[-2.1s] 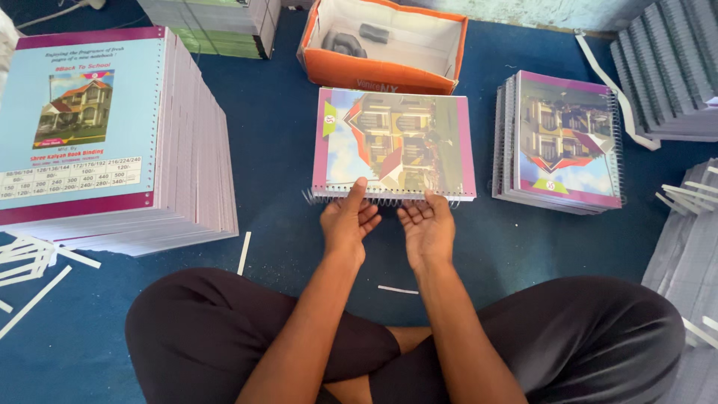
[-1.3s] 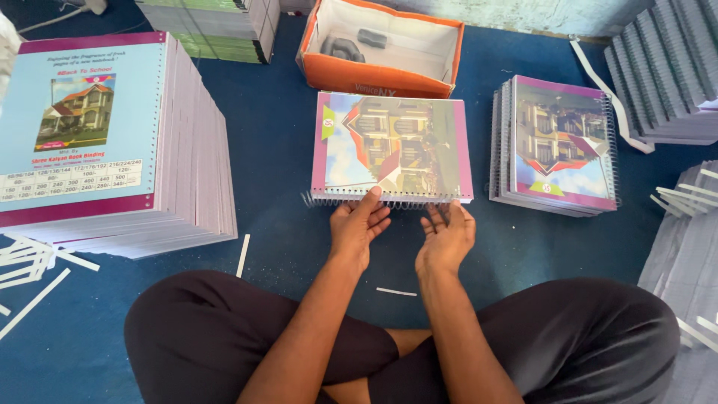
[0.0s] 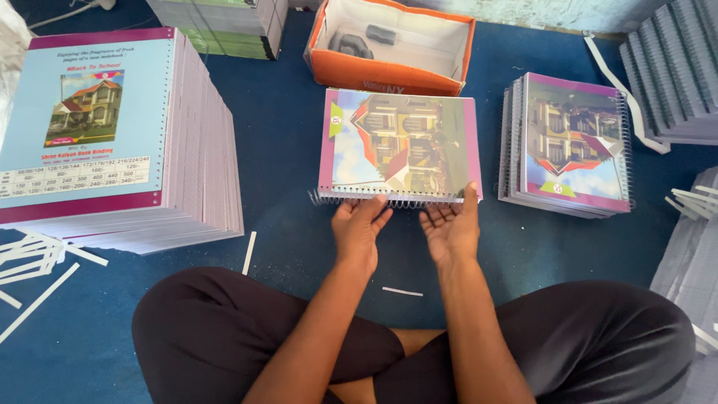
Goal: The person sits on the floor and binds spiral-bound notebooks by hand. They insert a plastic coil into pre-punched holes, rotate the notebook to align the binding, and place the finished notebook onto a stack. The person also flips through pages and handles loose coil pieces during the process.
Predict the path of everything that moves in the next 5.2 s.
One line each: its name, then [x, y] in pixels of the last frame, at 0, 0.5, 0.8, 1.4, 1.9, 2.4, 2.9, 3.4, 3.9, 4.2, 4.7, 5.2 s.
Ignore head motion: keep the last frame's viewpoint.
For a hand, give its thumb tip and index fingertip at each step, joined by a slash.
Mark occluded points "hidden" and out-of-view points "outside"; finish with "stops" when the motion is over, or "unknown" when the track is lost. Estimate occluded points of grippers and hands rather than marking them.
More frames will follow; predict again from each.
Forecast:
left hand: [379, 198]/[371, 192] [387, 199]/[382, 192] [389, 192]/[384, 202] [345, 179]/[346, 195] [327, 178]/[338, 188] [384, 197]/[379, 190] [357, 191]/[355, 188] [339, 187]/[345, 184] [339, 177]/[344, 200] [337, 178]/[343, 201] [350, 183]/[352, 186] [369, 195]/[362, 192]
right hand: [473, 184]/[444, 192] [437, 184]/[438, 192] [412, 200]/[417, 192] [428, 194]/[429, 192] [440, 185]/[428, 190] [439, 185]/[428, 189] [425, 184]/[422, 197] [440, 184]/[434, 192] [473, 204]/[463, 200] [474, 203]/[466, 200] [472, 192]/[457, 195] [470, 188]/[457, 199]

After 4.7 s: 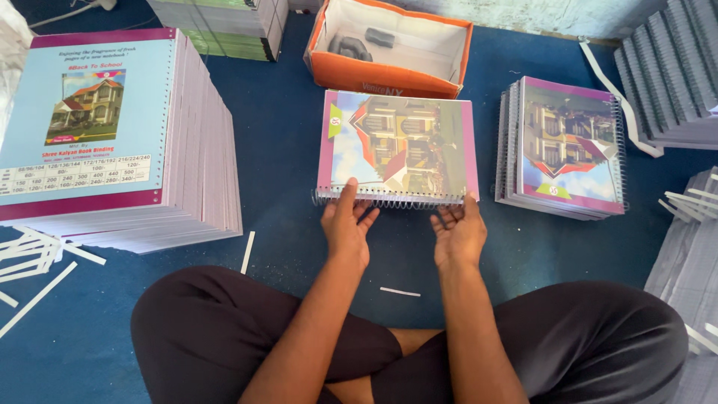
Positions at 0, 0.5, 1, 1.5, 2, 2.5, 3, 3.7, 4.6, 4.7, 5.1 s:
left hand: [352, 183]/[354, 187] [371, 195]/[364, 193] [369, 183]/[363, 197] [337, 188]/[343, 197] [330, 185]/[339, 187] [330, 182]/[344, 180] [343, 176]/[354, 195] [363, 189]/[370, 191] [348, 178]/[349, 193] [347, 178]/[354, 193] [361, 182]/[363, 186]
right hand: [472, 194]/[458, 197] [470, 190]/[457, 201] [477, 196]/[458, 195] [471, 187]/[447, 192] [424, 185]/[422, 196] [411, 192]/[415, 198] [405, 198]/[414, 190] [422, 191]/[422, 198] [446, 194]/[437, 194] [445, 192]/[436, 193] [475, 201]/[465, 199]

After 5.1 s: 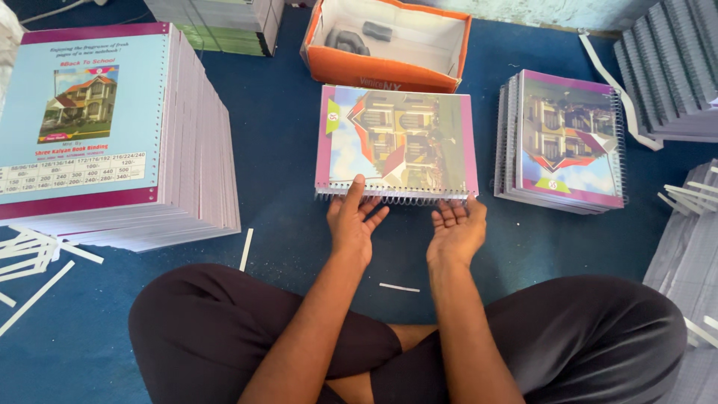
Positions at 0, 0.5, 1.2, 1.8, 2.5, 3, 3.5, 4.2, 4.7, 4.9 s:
spiral notebook with house picture and purple border: [396, 143] [397, 143] [399, 140] [400, 142] [397, 141] [395, 142] [399, 142] [404, 146] [403, 195] [397, 194]
left hand: [360, 179]/[361, 182] [358, 177]/[362, 183] [344, 176]/[342, 190] [365, 176]/[365, 189] [359, 178]/[368, 193] [336, 175]/[341, 185] [339, 183]/[341, 179] [328, 170]/[316, 135] [318, 172]/[303, 145] [321, 172]/[307, 155]
right hand: [475, 197]/[465, 195] [477, 193]/[469, 198] [487, 183]/[465, 188] [471, 190]/[456, 186] [436, 190]/[435, 187] [436, 189]/[434, 186] [451, 189]/[449, 188] [481, 187]/[493, 149] [501, 184]/[512, 165] [485, 190]/[494, 174]

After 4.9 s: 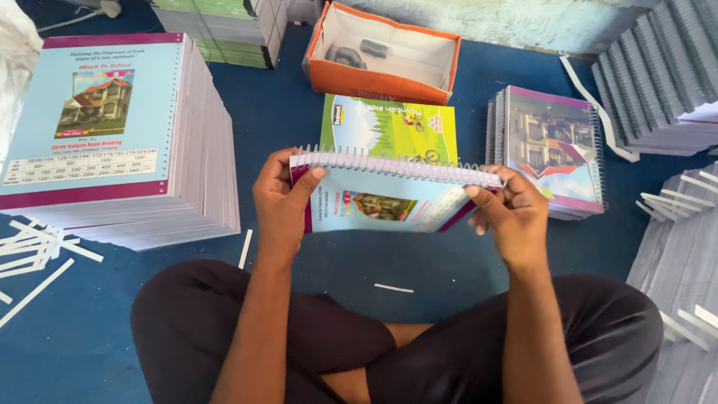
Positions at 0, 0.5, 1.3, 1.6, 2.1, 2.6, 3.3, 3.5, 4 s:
spiral notebook with house picture and purple border: [390, 192] [379, 182] [383, 180] [383, 182] [374, 170] stops
left hand: [321, 170]/[309, 155] [321, 182]/[302, 150] [329, 176]/[314, 158] [315, 180]/[292, 141] [464, 187]/[479, 148] [464, 167]/[470, 150] [463, 166]/[466, 157] [461, 167]/[463, 157] [466, 166]/[470, 154]
right hand: [471, 188]/[479, 175] [436, 198]/[454, 155] [433, 184]/[444, 165] [433, 184]/[447, 167] [441, 185]/[448, 160] [470, 173]/[464, 167] [469, 172]/[463, 172] [469, 171]/[464, 171] [476, 164]/[468, 161]

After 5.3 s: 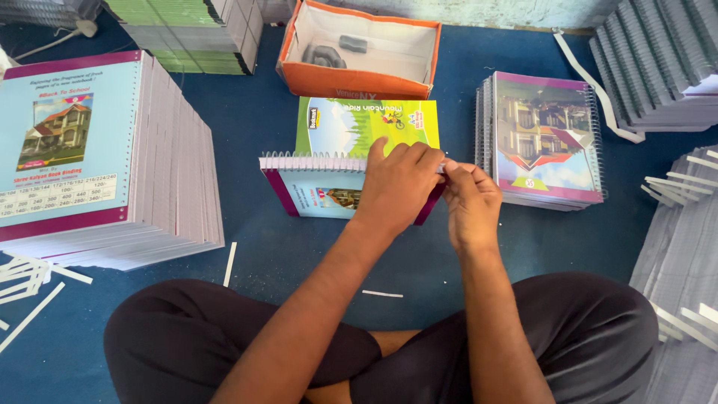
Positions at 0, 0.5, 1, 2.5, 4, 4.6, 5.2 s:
spiral notebook with house picture and purple border: [350, 186] [352, 188] [357, 185] [372, 199] [393, 217] [370, 233] [358, 195]
left hand: [441, 174]/[439, 158] [437, 182]/[437, 151] [271, 188]/[232, 144] [352, 196]/[353, 180] [370, 205]/[404, 176] [354, 235]/[360, 213] [356, 197]/[348, 176]
right hand: [455, 165]/[448, 166] [444, 179]/[441, 149] [416, 187]/[430, 168] [416, 195]/[430, 176] [391, 218]/[373, 217] [386, 237]/[372, 219] [462, 210]/[455, 163]

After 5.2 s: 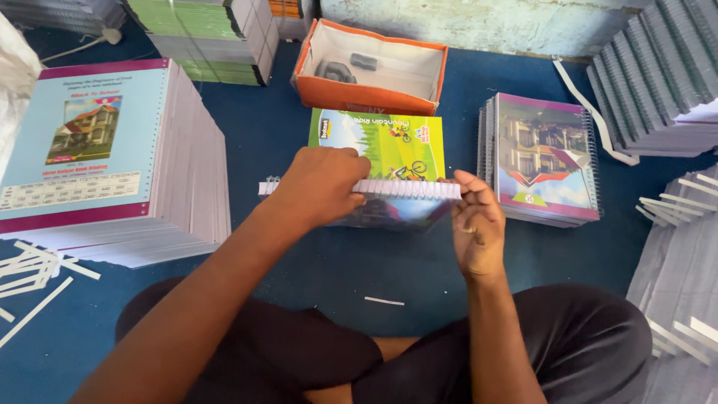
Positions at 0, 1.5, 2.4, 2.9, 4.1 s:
left hand: [363, 202]/[356, 181] [431, 189]/[440, 166] [441, 195]/[441, 179] [443, 200]/[437, 182] [440, 193]/[441, 190]
right hand: [463, 218]/[458, 173] [451, 197]/[444, 190] [450, 193]/[444, 186] [446, 196]/[441, 199] [454, 185]/[447, 181]

